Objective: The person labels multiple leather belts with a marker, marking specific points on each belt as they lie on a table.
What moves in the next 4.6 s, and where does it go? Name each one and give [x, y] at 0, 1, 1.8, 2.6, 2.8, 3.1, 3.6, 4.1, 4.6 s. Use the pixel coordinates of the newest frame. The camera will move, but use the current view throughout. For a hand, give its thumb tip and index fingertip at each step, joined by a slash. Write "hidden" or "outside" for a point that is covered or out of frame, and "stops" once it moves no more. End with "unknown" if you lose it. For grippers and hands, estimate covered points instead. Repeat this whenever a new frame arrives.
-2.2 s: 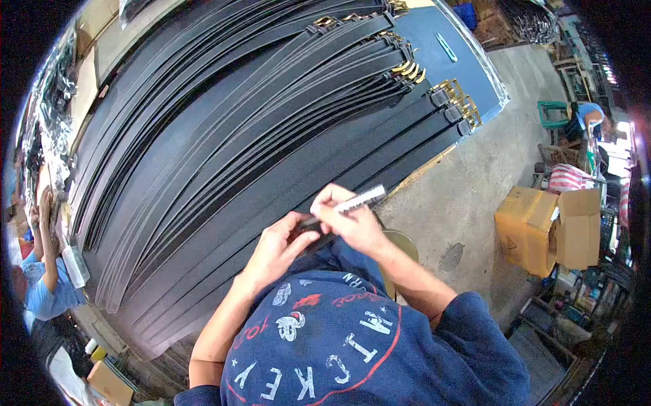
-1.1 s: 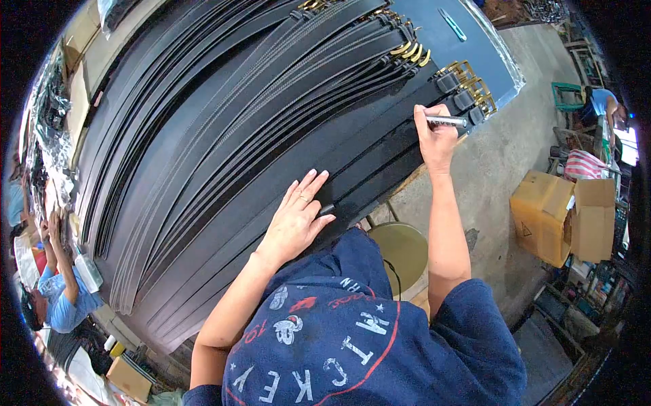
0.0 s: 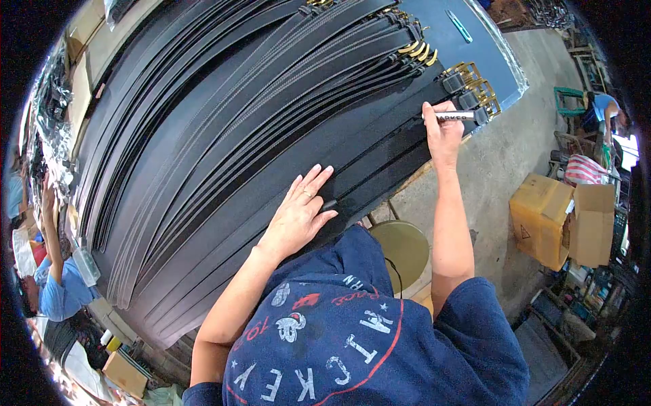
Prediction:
silver marker pen: [453, 116] [442, 120] [420, 138] [425, 143] [424, 153] [410, 155] [404, 155] [403, 156] [409, 155]
right hand: [425, 105]/[429, 115] [412, 113]/[418, 115] [388, 131]/[394, 133] [391, 130]/[399, 135] [392, 140]/[401, 142] [383, 146]/[389, 148] [376, 146]/[383, 148] [376, 148]/[383, 148] [381, 146]/[388, 147]

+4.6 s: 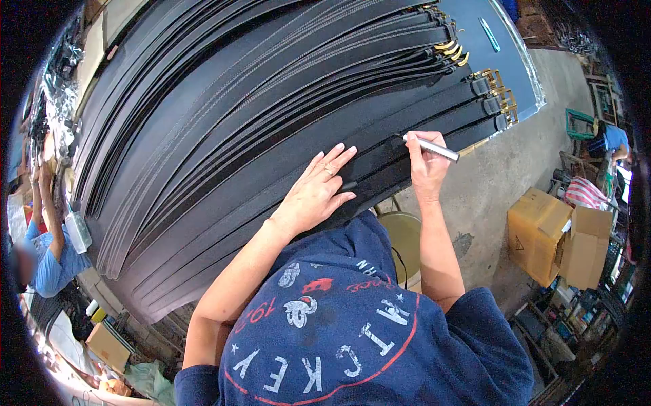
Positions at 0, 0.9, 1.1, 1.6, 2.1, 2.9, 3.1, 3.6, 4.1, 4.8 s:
silver marker pen: [433, 147] [425, 150] [426, 151] [442, 148] [439, 146] [424, 159] [424, 160] [425, 159] [477, 159] [439, 152]
black marker cap: [349, 185] [379, 164] [379, 165] [380, 165] [381, 165] [380, 165] [380, 165] [380, 165] [380, 171] [240, 265]
left hand: [351, 199]/[332, 195] [379, 175]/[363, 166] [377, 174]/[363, 165] unknown
right hand: [408, 135]/[413, 137] [402, 136]/[409, 137] [402, 137]/[408, 137] [419, 131]/[424, 135] [416, 129]/[423, 133] [409, 139]/[416, 137] [409, 141]/[415, 137] [410, 140]/[417, 138] [463, 138]/[463, 137] [418, 134]/[418, 132]

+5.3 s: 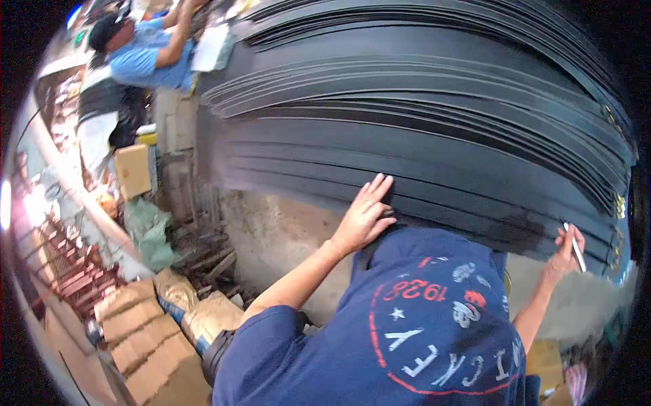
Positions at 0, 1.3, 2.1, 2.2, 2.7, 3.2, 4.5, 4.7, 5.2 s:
silver marker pen: [576, 249] [525, 217] [488, 189] [500, 184] [629, 222] [626, 215] hidden hidden [623, 275]
black marker cap: [388, 213] [434, 211] [443, 205] [457, 205] hidden hidden hidden hidden hidden
black leather belt with gold buckle: hidden hidden hidden hidden [528, 150] [525, 158] [521, 212] [513, 214] [509, 219]
left hand: [390, 222]/[385, 211] [439, 223]/[442, 212] [451, 215]/[451, 210] [463, 216]/[463, 214] [416, 128]/[420, 109] [425, 138]/[429, 121] [221, 146]/[217, 127] [221, 154]/[219, 135] [247, 171]/[245, 149]
right hand: [570, 229]/[570, 226] [498, 207]/[501, 206] [460, 193]/[465, 194] [473, 188]/[467, 193] [619, 211]/[616, 213] [619, 211]/[615, 221] [626, 252]/[624, 250] [625, 257]/[624, 254] [618, 264]/[616, 264]

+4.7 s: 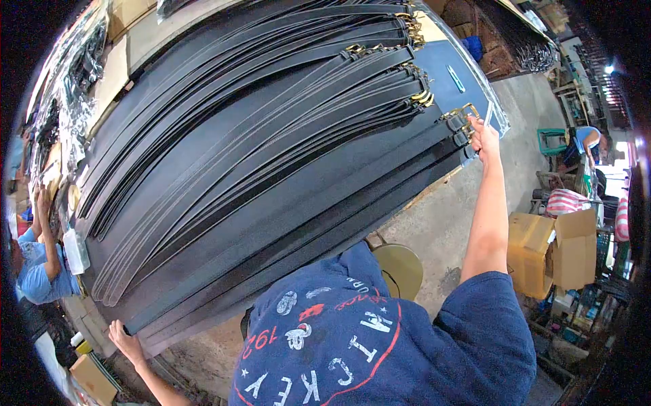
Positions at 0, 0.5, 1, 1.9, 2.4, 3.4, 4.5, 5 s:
silver marker pen: [488, 115] [489, 129] [483, 117] [472, 95] [441, 87] [446, 91] hidden hidden
black leather belt with gold buckle: [303, 228] [313, 229] [247, 271] [278, 224] stops
black leather belt with gold buckle: hidden hidden hidden [288, 175] [267, 186] [292, 172] [232, 221] [210, 239]
left hand: [128, 333]/[117, 320] [153, 334]/[140, 320] [164, 334]/[152, 322] [155, 277]/[149, 263] [202, 232]/[193, 216] [205, 229]/[199, 237] [118, 311]/[116, 297] [109, 328]/[107, 317]
right hand: [473, 117]/[470, 118] [474, 130]/[472, 131] [482, 124]/[481, 120] [456, 104]/[460, 106] [431, 95]/[438, 107] [439, 100]/[448, 110] [489, 97]/[488, 99] [488, 91]/[490, 96]

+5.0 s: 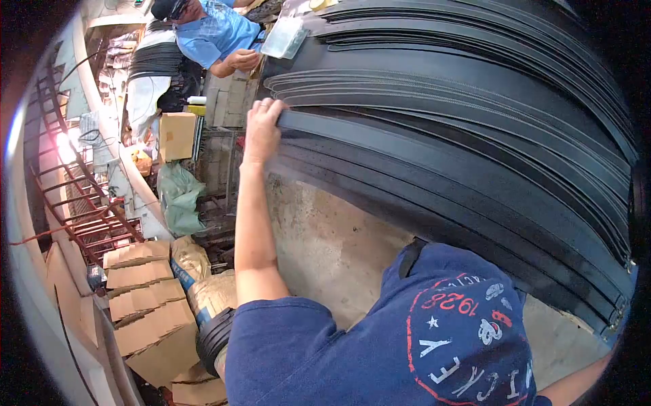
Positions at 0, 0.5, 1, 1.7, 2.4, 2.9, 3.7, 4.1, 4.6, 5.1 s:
silver marker pen: hidden hidden hidden hidden hidden hidden [599, 297] [544, 243] [490, 218] [403, 168]
black marker cap: hidden hidden hidden hidden hidden hidden [580, 292] [515, 244] [455, 230] [356, 178]
black leather belt with gold buckle: [458, 160] [477, 204] [491, 214] [536, 241] [524, 244] [506, 226] [400, 169] stops
left hand: [275, 118]/[286, 109] [319, 143]/[322, 137] [334, 154]/[339, 147] [329, 159]/[344, 145] [335, 161]/[353, 144] [355, 165]/[358, 146] [358, 163]/[359, 146] [433, 216]/[438, 194] [453, 242]/[447, 233] [327, 194]/[329, 201]

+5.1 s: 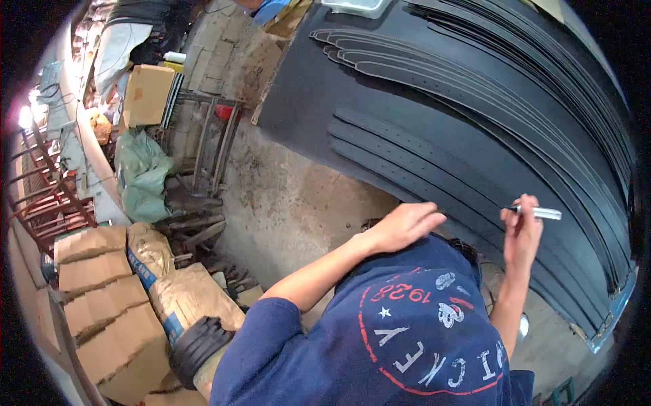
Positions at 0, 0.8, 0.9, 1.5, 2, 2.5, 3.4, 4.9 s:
silver marker pen: [537, 212] [384, 126] [378, 126] [373, 129] [384, 124] [374, 126] [375, 126] [384, 140]
black marker cap: [481, 206] [318, 110] [324, 115] stops
left hand: [438, 218]/[428, 225] [323, 112]/[327, 100] [329, 117]/[334, 106] [332, 118]/[337, 111] [330, 117]/[337, 113] [332, 117]/[338, 112] [335, 118]/[338, 110] [330, 117]/[338, 116]
right hand: [527, 195]/[521, 204] [362, 127]/[363, 123] [358, 125]/[360, 121] [356, 130]/[358, 122] [363, 125]/[364, 119] [356, 126]/[360, 121] [357, 127]/[361, 121] [367, 140]/[370, 134]

